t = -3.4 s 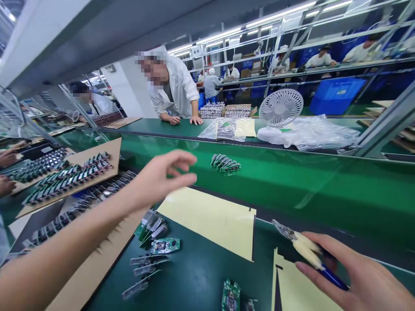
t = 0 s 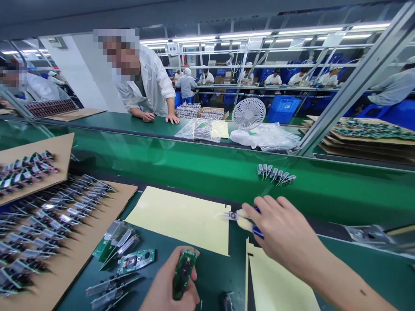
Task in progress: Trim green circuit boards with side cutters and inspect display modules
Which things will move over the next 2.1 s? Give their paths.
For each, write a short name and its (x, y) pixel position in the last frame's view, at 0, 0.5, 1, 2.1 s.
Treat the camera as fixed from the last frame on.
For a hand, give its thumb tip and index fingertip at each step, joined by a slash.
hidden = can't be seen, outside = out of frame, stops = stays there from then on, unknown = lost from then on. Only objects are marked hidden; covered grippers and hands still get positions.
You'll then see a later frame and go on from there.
side cutters with cream and blue handles: (243, 219) (266, 282) (243, 271) (225, 234)
green circuit board: (184, 271) (185, 271) (187, 271) (168, 244)
green circuit board: (228, 301) (216, 287) (206, 274) (187, 244)
right hand: (258, 227)/(246, 210) (277, 287)/(258, 257) (254, 280)/(237, 247) (234, 245)/(226, 239)

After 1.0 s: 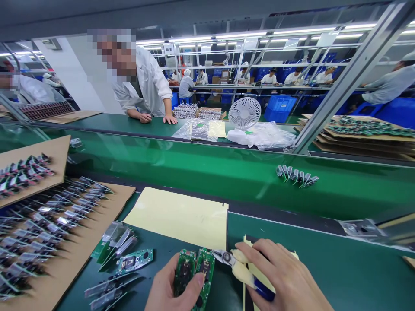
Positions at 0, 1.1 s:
side cutters with cream and blue handles: (240, 268) (222, 232)
green circuit board: (185, 270) (166, 244)
green circuit board: (204, 273) (185, 244)
left hand: (204, 257)/(200, 256) (183, 237)/(177, 229)
right hand: (251, 277)/(234, 245) (232, 243)/(224, 238)

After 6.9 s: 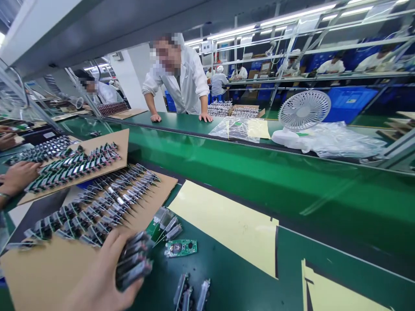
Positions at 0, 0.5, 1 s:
bunch of boards with grey displays: (134, 260) (147, 270) hidden
left hand: (142, 264)/(145, 236) (152, 277)/(136, 248) (173, 239)/(176, 223)

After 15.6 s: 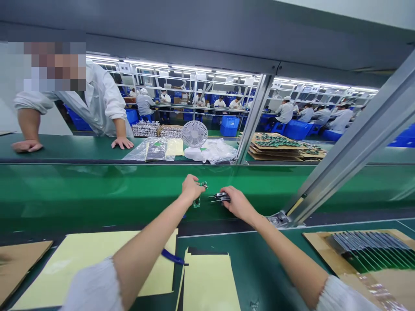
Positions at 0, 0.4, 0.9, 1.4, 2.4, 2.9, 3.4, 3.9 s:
side cutters with cream and blue handles: (169, 255) (169, 255) (169, 255) (169, 255) (160, 240) (159, 242) (149, 267) (150, 267)
pair of green circuit boards: (200, 192) outside outside outside hidden hidden hidden hidden
bunch of green display boards: (220, 198) outside outside outside outside outside outside outside
left hand: (204, 182)/(200, 179) outside/(133, 296) outside/(110, 308) outside/(120, 306) outside/(138, 299) outside/(101, 287) outside/(117, 280) outside/(120, 280)
right hand: (219, 197)/(219, 192) outside outside outside (161, 264)/(169, 243) (159, 252)/(164, 252) (155, 276)/(162, 277) (157, 271)/(164, 275)

